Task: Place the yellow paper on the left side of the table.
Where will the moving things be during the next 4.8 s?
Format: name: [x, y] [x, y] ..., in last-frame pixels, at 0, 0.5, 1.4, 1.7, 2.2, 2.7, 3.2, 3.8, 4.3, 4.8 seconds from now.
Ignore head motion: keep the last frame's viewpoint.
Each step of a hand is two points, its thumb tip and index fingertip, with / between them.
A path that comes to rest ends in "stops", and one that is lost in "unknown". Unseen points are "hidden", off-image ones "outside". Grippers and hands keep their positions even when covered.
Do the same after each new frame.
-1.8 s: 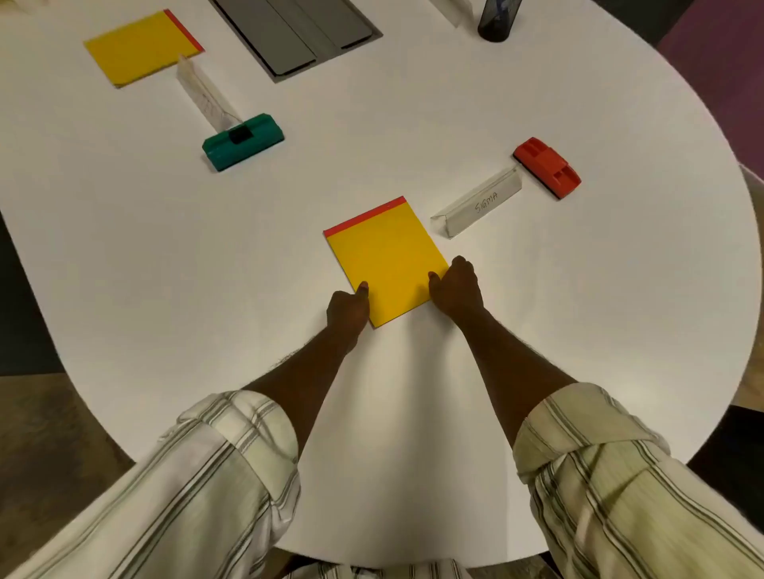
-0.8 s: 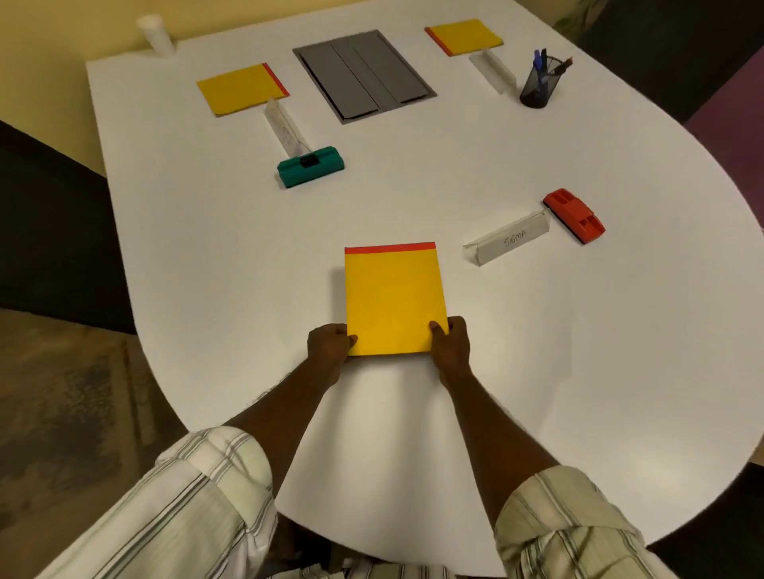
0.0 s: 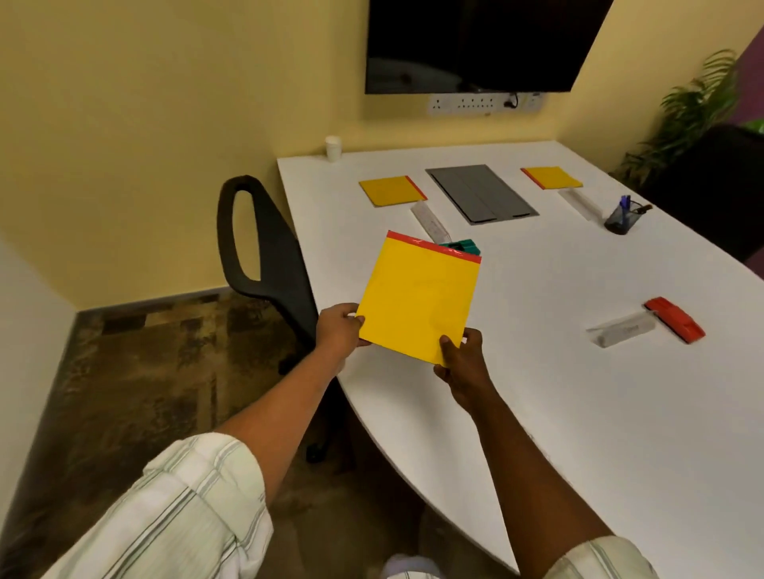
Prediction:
yellow notepad with red binding: [419, 296] [386, 211] [322, 133] [319, 132] [332, 141] [361, 153] [386, 158] [376, 168] stops
left hand: [359, 319]/[365, 309] [322, 224]/[318, 209] [251, 125]/[257, 118] [247, 117]/[255, 112] [279, 121]/[286, 117] [313, 130]/[319, 129] [328, 137]/[331, 134] [345, 150]/[348, 154] [345, 162]/[351, 160] [345, 166]/[350, 164]
right hand: [445, 337]/[455, 333] [399, 234]/[409, 230] [300, 134]/[311, 135] [290, 128]/[304, 134] [313, 135]/[317, 138] [340, 142]/[351, 145] [363, 147]/[369, 151] [364, 162]/[366, 161] [363, 162]/[367, 166] [359, 166]/[368, 175]

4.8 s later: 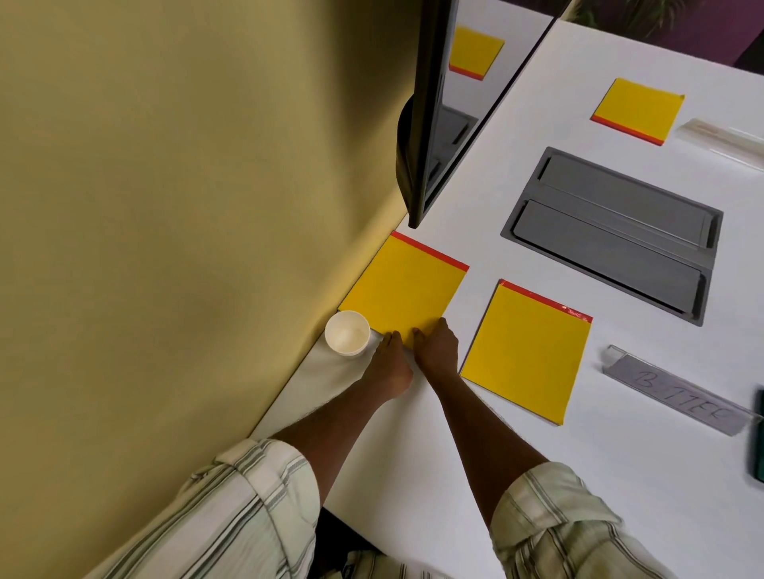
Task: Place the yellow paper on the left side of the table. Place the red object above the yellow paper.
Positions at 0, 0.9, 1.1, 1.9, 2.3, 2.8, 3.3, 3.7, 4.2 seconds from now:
left hand: [406, 363]/[395, 337] [422, 357]/[416, 359] [426, 385]/[421, 372] outside unknown
right hand: [416, 330]/[435, 327] [431, 354]/[445, 353] [431, 390]/[456, 385] outside unknown

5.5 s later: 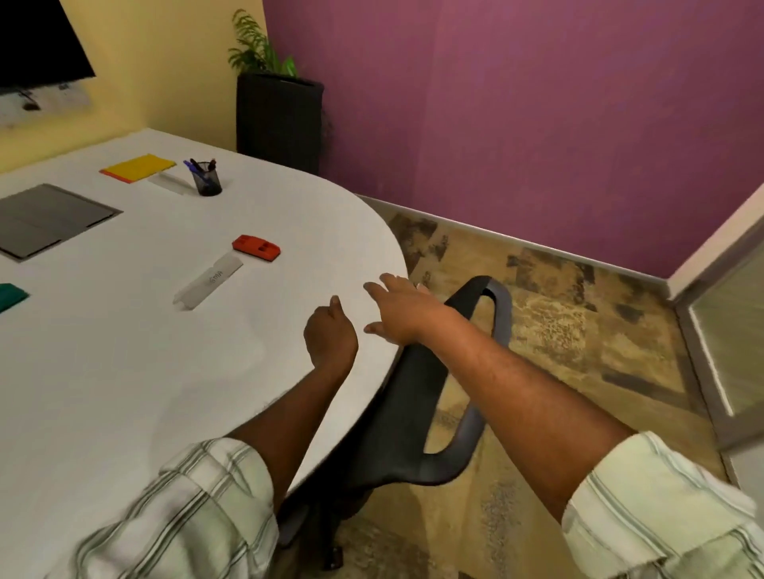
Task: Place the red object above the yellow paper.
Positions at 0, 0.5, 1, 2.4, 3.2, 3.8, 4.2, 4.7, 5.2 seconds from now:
red whiteboard eraser: [257, 247] [257, 247] [257, 247] [257, 247] [256, 247] [278, 238] [322, 221] [379, 223] [345, 290]
left hand: [336, 297]/[339, 314] [383, 254]/[355, 259] [374, 245]/[362, 249] [317, 244]/[306, 253] [285, 244]/[263, 258] [291, 248]/[289, 256] [330, 224]/[335, 230] [382, 217]/[382, 240] [365, 292]/[340, 329]
right hand: [368, 322]/[369, 275] [421, 272]/[413, 238] [402, 244]/[394, 220] [318, 240]/[312, 232] [247, 246]/[248, 234] [287, 240]/[277, 232] [335, 229]/[318, 218] [397, 230]/[373, 219] [369, 299]/[335, 282]

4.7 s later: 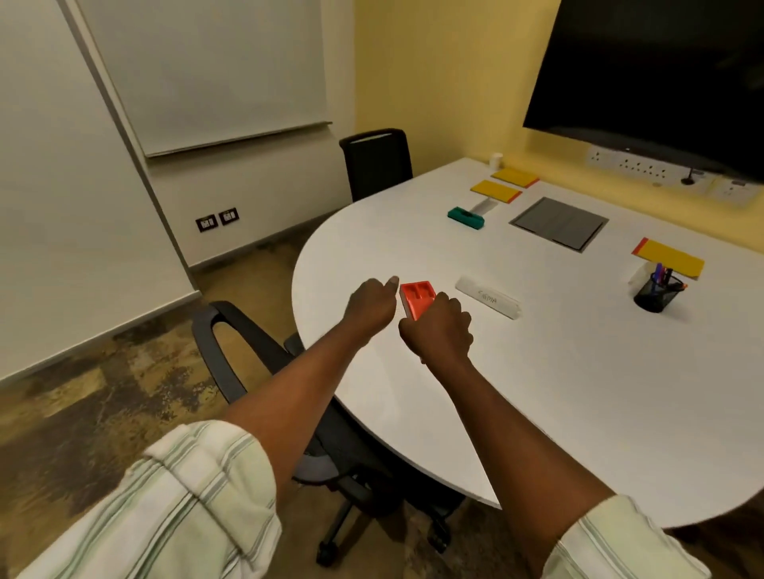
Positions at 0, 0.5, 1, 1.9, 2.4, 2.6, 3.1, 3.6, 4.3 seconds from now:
red whiteboard eraser: [419, 304] [348, 277] [305, 256] [258, 214] [273, 182] [276, 169] [291, 149] [324, 127] [374, 119]
left hand: [391, 276]/[388, 299] [318, 263]/[304, 258] [275, 229]/[278, 230] [218, 195]/[223, 193] [250, 171]/[254, 169] [257, 161]/[260, 158] [279, 142]/[282, 140] [315, 130]/[315, 127] [370, 119]/[373, 119]
right hand: [411, 324]/[434, 307] [336, 293]/[363, 277] [297, 272]/[320, 262] [250, 220]/[268, 218] [264, 189]/[283, 184] [268, 175]/[285, 171] [285, 152]/[300, 150] [318, 131]/[329, 132] [369, 121]/[377, 123]

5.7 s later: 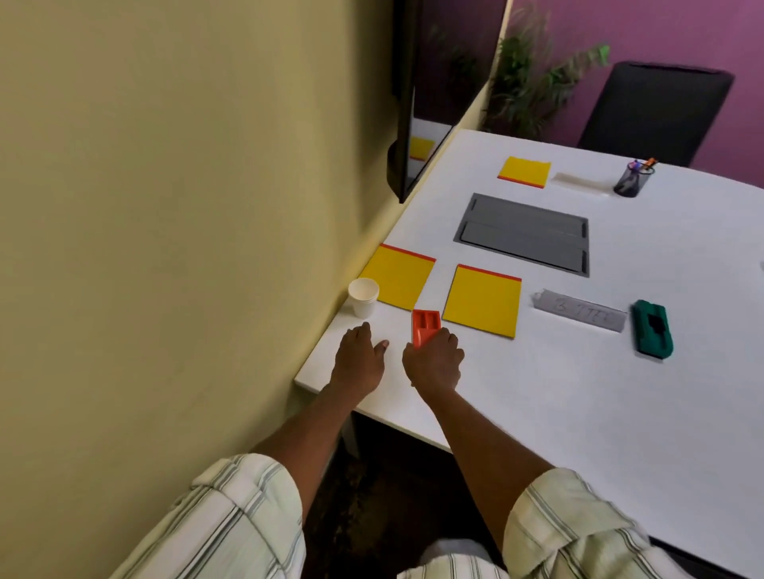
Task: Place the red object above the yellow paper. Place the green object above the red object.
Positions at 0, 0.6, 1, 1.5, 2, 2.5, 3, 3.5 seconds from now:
red whiteboard eraser: [426, 330] [440, 255] [429, 227] [412, 230] stops
left hand: [383, 338]/[363, 321] [419, 265]/[404, 253] [422, 256]/[412, 247] [412, 258]/[400, 248] [416, 258]/[403, 250] [416, 259]/[405, 252] [448, 271]/[439, 266] [470, 285]/[457, 283]
right hand: [410, 346]/[439, 335] [433, 270]/[450, 259] [431, 243]/[440, 224] [417, 238]/[416, 223] [409, 240]/[411, 226] [410, 237]/[414, 217] [464, 258]/[475, 252] [510, 295]/[524, 294]

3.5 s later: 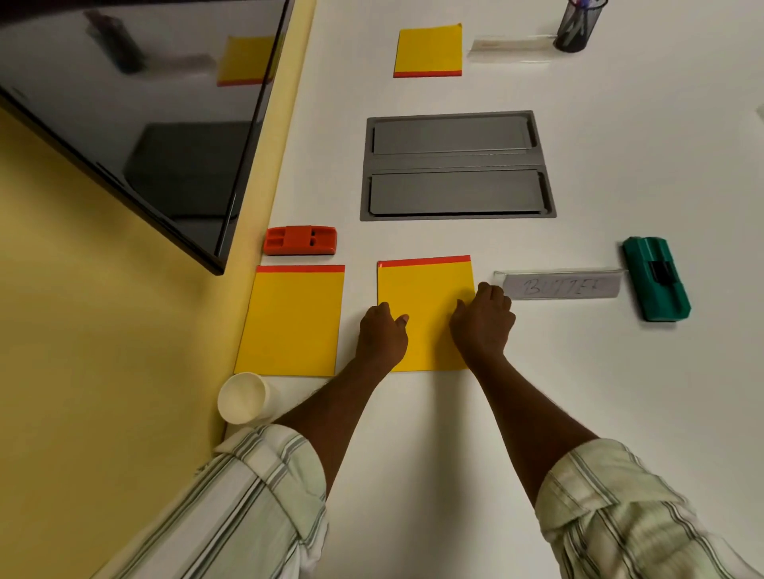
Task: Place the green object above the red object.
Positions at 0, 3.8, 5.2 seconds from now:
yellow notepad with red binding: [426, 313] [298, 318] [295, 320]
left hand: [403, 314]/[385, 306] [263, 335]/[251, 332] [522, 315]/[506, 321]
right hand: [463, 302]/[481, 292] [327, 325]/[339, 320] [568, 327]/[586, 328]

